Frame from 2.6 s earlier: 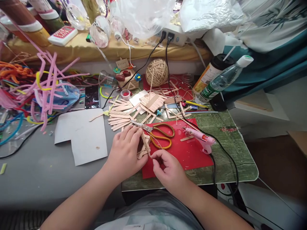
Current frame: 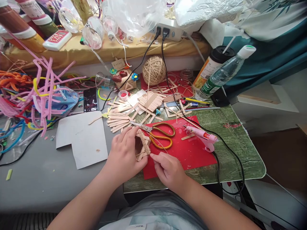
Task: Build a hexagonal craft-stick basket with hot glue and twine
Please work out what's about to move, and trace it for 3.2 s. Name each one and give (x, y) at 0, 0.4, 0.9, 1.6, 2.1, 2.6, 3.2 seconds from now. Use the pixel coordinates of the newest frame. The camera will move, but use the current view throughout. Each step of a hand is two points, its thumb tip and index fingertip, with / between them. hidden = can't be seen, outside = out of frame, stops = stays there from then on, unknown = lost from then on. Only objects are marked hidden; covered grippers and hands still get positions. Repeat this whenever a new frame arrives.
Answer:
hexagonal craft-stick basket: (141, 146) (142, 147) (143, 147) (144, 147) (148, 161) (139, 155) (138, 152)
left hand: (143, 152)/(140, 129) (144, 153)/(144, 133) (147, 155)/(145, 132) (145, 153)/(146, 132) (150, 159)/(146, 133) (140, 149)/(141, 131) (137, 144)/(141, 131)
right hand: (157, 162)/(149, 157) (157, 162)/(150, 157) (158, 161)/(150, 158) (158, 159)/(150, 156) (166, 167)/(157, 164) (156, 160)/(152, 159) (157, 157)/(153, 157)

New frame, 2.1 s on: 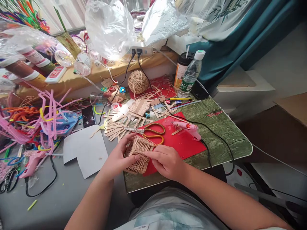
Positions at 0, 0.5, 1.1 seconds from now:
hexagonal craft-stick basket: (138, 155) (131, 152) (130, 151)
left hand: (139, 154)/(136, 134) (131, 147)/(132, 134) (128, 143)/(132, 134)
right hand: (153, 158)/(143, 155) (146, 154)/(140, 153) (146, 151)/(143, 152)

